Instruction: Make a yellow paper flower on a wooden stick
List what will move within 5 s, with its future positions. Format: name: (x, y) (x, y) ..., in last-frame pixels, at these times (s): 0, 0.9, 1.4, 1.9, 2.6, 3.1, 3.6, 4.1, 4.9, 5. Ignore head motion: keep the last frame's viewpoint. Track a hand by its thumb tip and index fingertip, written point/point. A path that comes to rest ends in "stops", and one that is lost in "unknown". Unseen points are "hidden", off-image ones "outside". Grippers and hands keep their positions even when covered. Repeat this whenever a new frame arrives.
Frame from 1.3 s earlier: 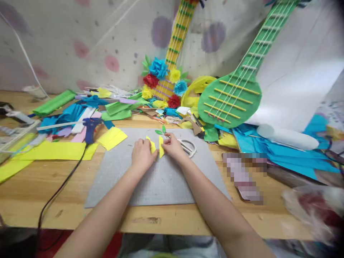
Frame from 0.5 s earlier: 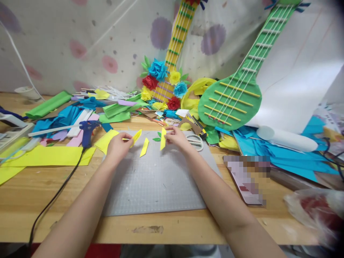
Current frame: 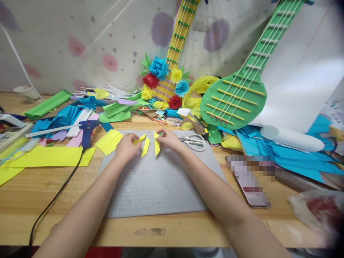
folded yellow paper strip: (141, 139) (150, 141) (150, 142) (148, 143) (143, 142) (147, 144) (155, 149) (153, 152) (154, 145) (152, 145)
folded yellow paper strip: (146, 147) (162, 144) (165, 147) (167, 148) (187, 159) stops
folded yellow paper strip: (157, 144) (173, 159) (173, 159) (173, 159) (173, 159) (172, 157) (167, 153) (170, 146) (161, 151) (162, 151)
left hand: (139, 142)/(139, 140) (159, 146)/(153, 146) (165, 150)/(158, 150) (155, 147)/(151, 145) (145, 144)/(142, 146) (145, 145)/(144, 146) (155, 150)/(151, 149) (158, 148)/(156, 144) (158, 147)/(158, 142) (157, 146)/(157, 143)
right hand: (158, 141)/(157, 135) (165, 142)/(166, 139) (164, 147)/(165, 140) (171, 143)/(172, 137) (184, 150)/(181, 141) (169, 151)/(169, 139) (167, 157)/(163, 143) (169, 144)/(169, 140) (163, 149)/(161, 143) (162, 150)/(160, 143)

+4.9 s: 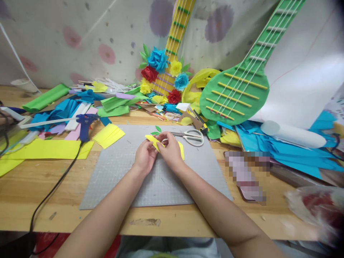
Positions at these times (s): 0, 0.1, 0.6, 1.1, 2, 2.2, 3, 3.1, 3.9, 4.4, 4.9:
folded yellow paper strip: (151, 140) (149, 140) (150, 147) (153, 147) (161, 142) (159, 145) (158, 144) (159, 145) (160, 146) (158, 155) (159, 150)
folded yellow paper strip: (182, 150) (182, 150) (181, 152) (171, 151) hidden hidden hidden hidden hidden hidden hidden
left hand: (155, 141)/(155, 137) (154, 140)/(154, 137) (154, 138)/(155, 137) (151, 135)/(160, 138) (166, 147)/(165, 150) (165, 145)/(167, 143) (165, 146)/(164, 138) (166, 147)/(165, 140) (167, 148)/(164, 155) (163, 147)/(167, 153) (159, 153)/(161, 152)
right hand: (159, 144)/(158, 137) (159, 144)/(157, 137) (182, 145)/(180, 138) (171, 144)/(169, 135) (162, 146)/(155, 132) (158, 142)/(157, 132) (157, 143)/(156, 137) (157, 143)/(157, 138) (159, 140)/(159, 137) (159, 144)/(159, 138) (161, 151)/(159, 145)

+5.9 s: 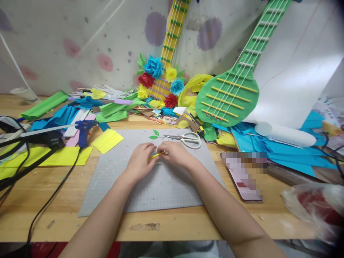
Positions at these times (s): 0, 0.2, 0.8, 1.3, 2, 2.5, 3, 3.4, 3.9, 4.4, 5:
folded yellow paper strip: (156, 156) (161, 154) (158, 155) (155, 149) (148, 146) (146, 143) (146, 145) (146, 144) (149, 144) (144, 143) (142, 142)
small white spool of thread: hidden hidden hidden hidden hidden (165, 116) (163, 143) (160, 148) (164, 147) (167, 153) (156, 159)
left hand: (157, 156)/(157, 151) (160, 158)/(162, 159) (163, 157)/(162, 163) (160, 152)/(161, 157) (153, 146)/(156, 146) (153, 145)/(156, 148) (161, 151)/(156, 146) (156, 146)/(153, 149) (159, 149)/(155, 150) (155, 147)/(150, 149) (154, 150)/(149, 148)
right hand: (161, 154)/(158, 154) (163, 155)/(160, 155) (163, 153)/(160, 154) (163, 138)/(161, 139) (167, 122)/(166, 122) (164, 115)/(166, 118) (164, 140)/(164, 143) (162, 145)/(160, 146) (163, 147)/(164, 145) (168, 152)/(167, 145) (153, 158)/(154, 150)

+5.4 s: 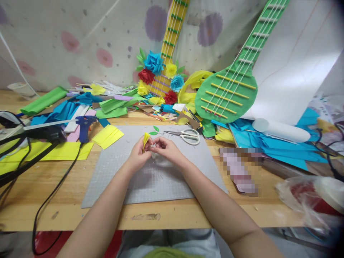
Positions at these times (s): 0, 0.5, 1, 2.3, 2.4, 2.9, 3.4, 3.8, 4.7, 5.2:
folded yellow paper strip: (146, 139) (138, 136) (147, 140) (143, 139) (142, 140) (142, 138) (145, 140) (145, 139) (143, 138) (142, 137)
small white spool of thread: (154, 153) (156, 153) (154, 156) (152, 155) (150, 154) (152, 155) (153, 157) (151, 160) (152, 158) (154, 161)
white-handled scissors: (185, 135) (185, 135) (185, 135) (183, 136) (182, 139) (183, 145) (181, 145) (179, 145) (187, 135) (187, 135)
left hand: (151, 153)/(151, 144) (151, 148)/(148, 135) (159, 145)/(157, 140) (153, 140)/(151, 142) (153, 140)/(151, 141) (149, 138)/(149, 140) (154, 140)/(153, 143) (154, 139)/(152, 142) (152, 138)/(152, 140) (148, 138)/(151, 139)
right hand: (150, 150)/(152, 146) (156, 145)/(159, 147) (155, 143)/(155, 145) (189, 141)/(190, 136) (188, 144)/(189, 140) (181, 157)/(186, 149) (179, 155)/(187, 149) (177, 153)/(186, 149) (154, 154)/(154, 150) (155, 150)/(159, 150)

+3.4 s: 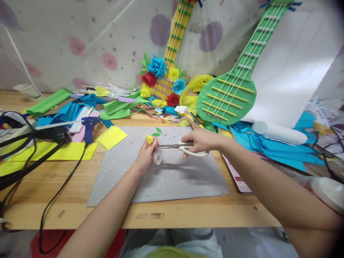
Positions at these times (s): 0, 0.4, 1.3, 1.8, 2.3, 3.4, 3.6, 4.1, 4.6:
folded yellow paper strip: (149, 140) (150, 140) (147, 138) (146, 138) (152, 137) (135, 132) (140, 127) (159, 142) (159, 145)
small white spool of thread: (157, 158) (156, 161) (156, 159) (158, 161) (177, 154) (176, 156) (175, 156) (171, 154) (170, 153)
white-handled scissors: (184, 146) (183, 146) (190, 136) stops
left hand: (159, 140)/(157, 143) (158, 140)/(156, 143) (156, 139)/(156, 141) (152, 139)/(154, 140) (153, 141)/(152, 144) (141, 140)/(131, 135) (151, 135)/(144, 134) (172, 149)/(170, 147) (172, 150)/(167, 150)
right hand: (182, 156)/(189, 150) (180, 154)/(189, 150) (158, 155)/(158, 151) (159, 150)/(162, 150) (176, 143)/(177, 143) (173, 145)/(175, 146) (172, 145)/(174, 146) (172, 146)/(173, 147) (168, 151)/(170, 139)

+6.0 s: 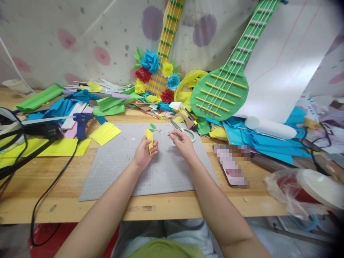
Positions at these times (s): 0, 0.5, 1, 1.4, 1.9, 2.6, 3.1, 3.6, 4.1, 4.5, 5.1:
folded yellow paper strip: (149, 140) (159, 146) (161, 149) (163, 145) (163, 143) (156, 139) (158, 143) (160, 143) (160, 143) (161, 142) (157, 142)
small white spool of thread: (176, 138) (170, 137) (173, 137) (175, 136) (176, 136) (174, 139) hidden hidden hidden hidden hidden
left hand: (155, 140)/(155, 138) (165, 149)/(164, 150) (163, 144)/(168, 149) (166, 145)/(170, 150) (167, 146)/(168, 151) (159, 138)/(163, 141) (161, 140)/(166, 137) (162, 140)/(167, 137) (162, 140)/(168, 137) (162, 141)/(162, 141) (160, 139)/(158, 140)
right hand: (169, 135)/(168, 137) (164, 142)/(167, 131) (165, 141)/(168, 132) (167, 139)/(171, 131) (168, 139)/(172, 130) (168, 137)/(168, 139) (162, 143)/(164, 146) (162, 142)/(163, 145) (162, 142)/(163, 143) (161, 142)/(163, 143) (164, 141)/(161, 141)

